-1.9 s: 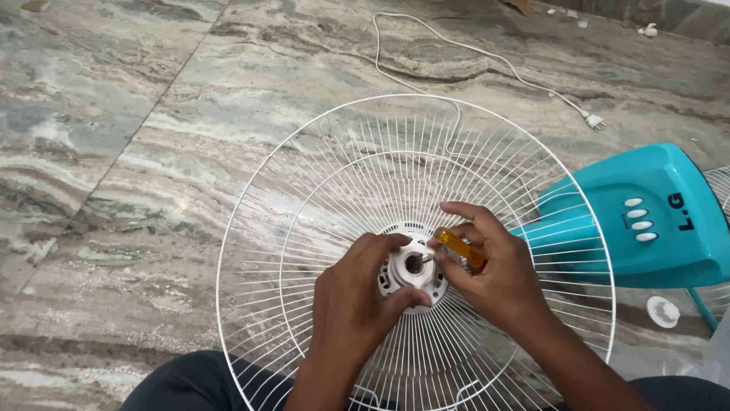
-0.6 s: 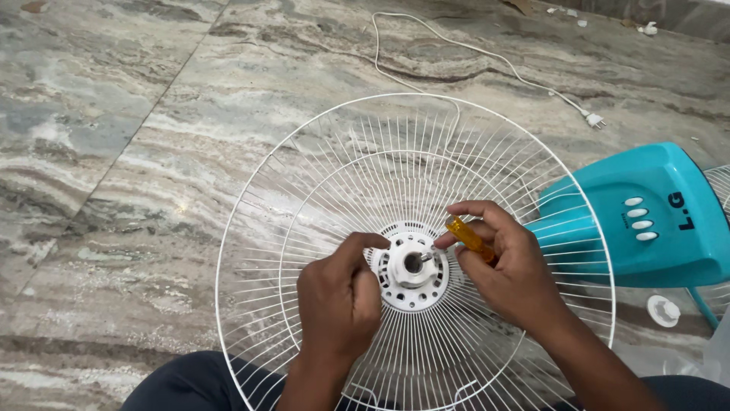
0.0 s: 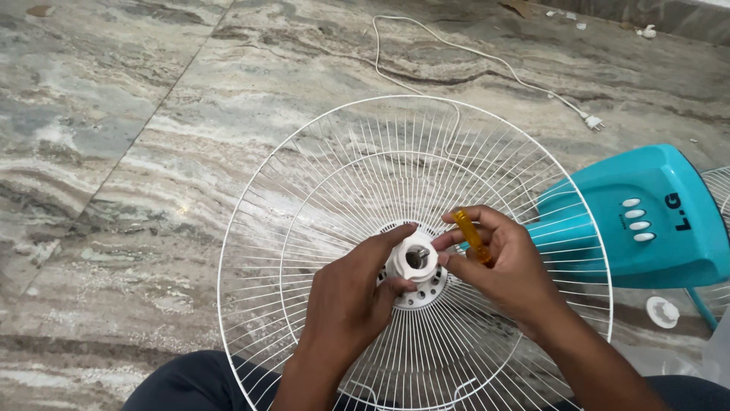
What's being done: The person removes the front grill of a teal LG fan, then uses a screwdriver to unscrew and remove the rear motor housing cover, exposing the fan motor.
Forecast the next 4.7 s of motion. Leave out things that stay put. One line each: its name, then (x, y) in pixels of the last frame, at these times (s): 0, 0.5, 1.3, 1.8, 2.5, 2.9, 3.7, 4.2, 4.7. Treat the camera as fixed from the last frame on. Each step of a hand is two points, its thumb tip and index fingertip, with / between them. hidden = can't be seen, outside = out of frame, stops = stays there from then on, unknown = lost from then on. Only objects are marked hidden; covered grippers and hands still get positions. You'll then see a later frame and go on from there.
yellow-handled screwdriver: (473, 239) (490, 234) outside outside (719, 306) (701, 302) outside (638, 235) (628, 238)
white plastic lock nut ring: (415, 258) (439, 254) outside outside (713, 309) (677, 311) stops
white wire fan grill: (412, 268) (412, 268) (412, 268) (412, 268) (412, 268) (412, 268) (412, 268) (434, 251) (433, 249)
left hand: (415, 282)/(411, 227) (434, 281)/(423, 220) (655, 290)/(639, 219) outside (693, 332)/(675, 271) (691, 323)/(687, 277) (647, 328)/(649, 283) (268, 238)/(251, 226) (224, 230)/(274, 231)
right hand: (440, 258)/(442, 221) (457, 249)/(451, 234) (713, 261)/(693, 255) outside (690, 307)/(702, 309) (684, 306)/(694, 302) outside (601, 225)/(595, 224) (601, 230)/(582, 236)

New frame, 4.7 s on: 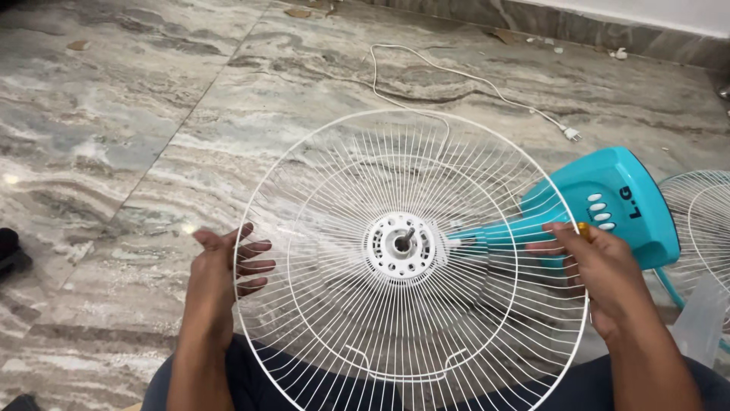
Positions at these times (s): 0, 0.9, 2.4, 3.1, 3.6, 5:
yellow-handled screwdriver: (584, 233) (622, 232) outside outside outside (440, 226)
white wire fan grill: (400, 245) (412, 223) (702, 196) outside (729, 231) (729, 231)
teal LG fan body with white motor housing: (519, 232) (519, 232) (519, 232) (519, 232) (519, 232) (498, 218)
left hand: (198, 223)/(252, 229) (253, 262)/(235, 207) (655, 175)/(610, 139) (652, 250)/(655, 200) (677, 248)/(682, 185) (383, 293)/(357, 209)
right hand: (559, 226)/(543, 233) (607, 211)/(572, 222) outside outside/(727, 324) outside (438, 228)/(450, 208)

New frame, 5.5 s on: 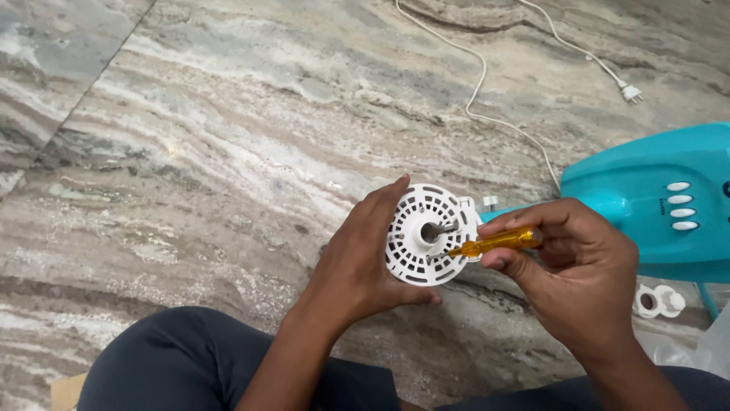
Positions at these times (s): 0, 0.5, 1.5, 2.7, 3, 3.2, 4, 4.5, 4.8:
yellow-handled screwdriver: (490, 243) (485, 248) (477, 260) (466, 250) (464, 248) (464, 248) (468, 234) (462, 239) (467, 232)
left hand: (433, 308)/(403, 181) (437, 308)/(406, 179) (436, 307)/(406, 180) (451, 305)/(417, 182) (415, 250)/(440, 198) (422, 235)/(435, 217) (441, 250)/(441, 234) (444, 253)/(434, 237) (428, 244)/(443, 226)
right hand: (490, 252)/(507, 225) (484, 258)/(498, 228) (482, 265)/(480, 251) (485, 252)/(481, 230) (476, 255)/(471, 231) (469, 269)/(476, 228) (503, 234)/(499, 202) (465, 256)/(487, 219) (482, 234)/(485, 208)

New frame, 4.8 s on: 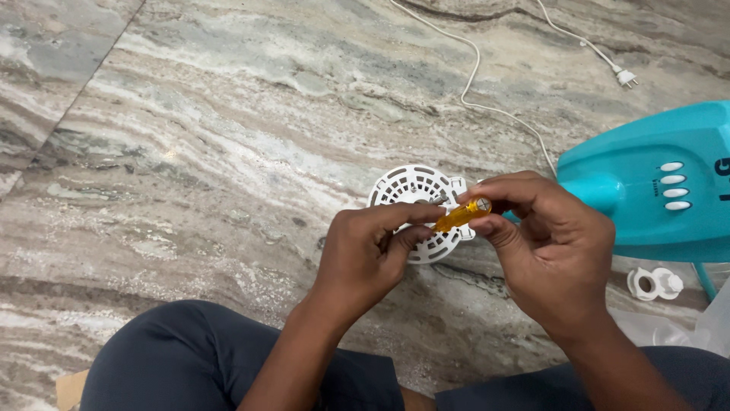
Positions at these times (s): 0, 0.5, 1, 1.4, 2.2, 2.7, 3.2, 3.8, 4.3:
yellow-handled screwdriver: (459, 216) (455, 207) (455, 224) (459, 217) (465, 216) (461, 216) (456, 217) (464, 213) (511, 212)
left hand: (422, 231)/(436, 213) (437, 234)/(432, 210) (436, 241)/(425, 221) (424, 227)/(436, 211) (436, 231)/(438, 204) (424, 233)/(435, 211) (435, 239)/(428, 212) (422, 225)/(435, 212) (424, 243)/(424, 235)
right hand: (473, 218)/(476, 191) (483, 213)/(484, 173) (452, 254)/(473, 199) (460, 221)/(464, 190) (473, 221)/(478, 184) (461, 238)/(465, 189) (452, 245)/(463, 187) (464, 218)/(468, 183) (514, 182)/(514, 147)

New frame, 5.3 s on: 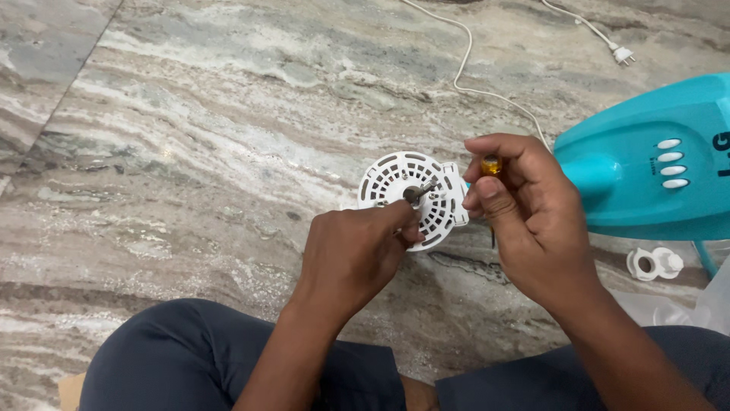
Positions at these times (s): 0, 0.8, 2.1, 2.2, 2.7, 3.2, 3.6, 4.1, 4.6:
yellow-handled screwdriver: (492, 183) (484, 208) (487, 247) (479, 247) (479, 227) (486, 228) (488, 226) (494, 225) (531, 174)
left hand: (399, 233)/(407, 230) (416, 210)/(407, 225) (294, 166)/(296, 160) (293, 165)/(289, 161) (278, 176)/(276, 167) (279, 195)/(281, 184) (284, 200)/(284, 190) (283, 200)/(282, 188) (303, 160)/(297, 152)
right hand: (477, 183)/(470, 152) (439, 210)/(433, 207) (452, 219)/(425, 209) (477, 193)/(427, 206) (548, 195)/(443, 214) (542, 197)/(452, 219) (545, 195)/(453, 216) (552, 194)/(456, 214) (533, 150)/(530, 158)

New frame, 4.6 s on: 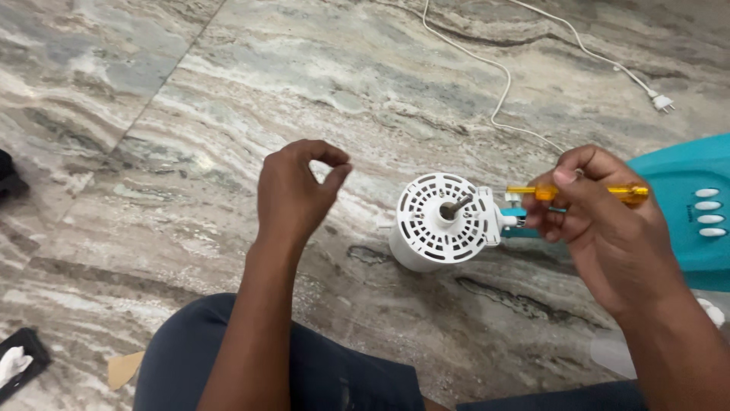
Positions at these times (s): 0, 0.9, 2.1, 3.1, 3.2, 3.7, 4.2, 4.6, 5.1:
yellow-handled screwdriver: (565, 194) (574, 166) (471, 227) (454, 224) (450, 226) (453, 225) (455, 219) (452, 223) (459, 222)
teal LG fan body with white motor housing: (582, 217) (564, 218) (571, 207) (574, 206) (574, 206) (577, 207) (581, 203) stops
left hand: (347, 168)/(342, 160) (436, 293)/(421, 184) (440, 273)/(437, 197) (439, 265)/(434, 199) (440, 268)/(437, 195) (444, 267)/(440, 192) (442, 269)/(436, 202) (444, 267)/(438, 197) (445, 266)/(439, 194)
right hand: (568, 172)/(564, 179) (592, 148)/(570, 155) (462, 239)/(464, 218) (445, 234)/(453, 191) (445, 237)/(453, 203) (456, 232)/(440, 207) (448, 230)/(456, 185) (468, 223)/(444, 208) (448, 242)/(457, 197)

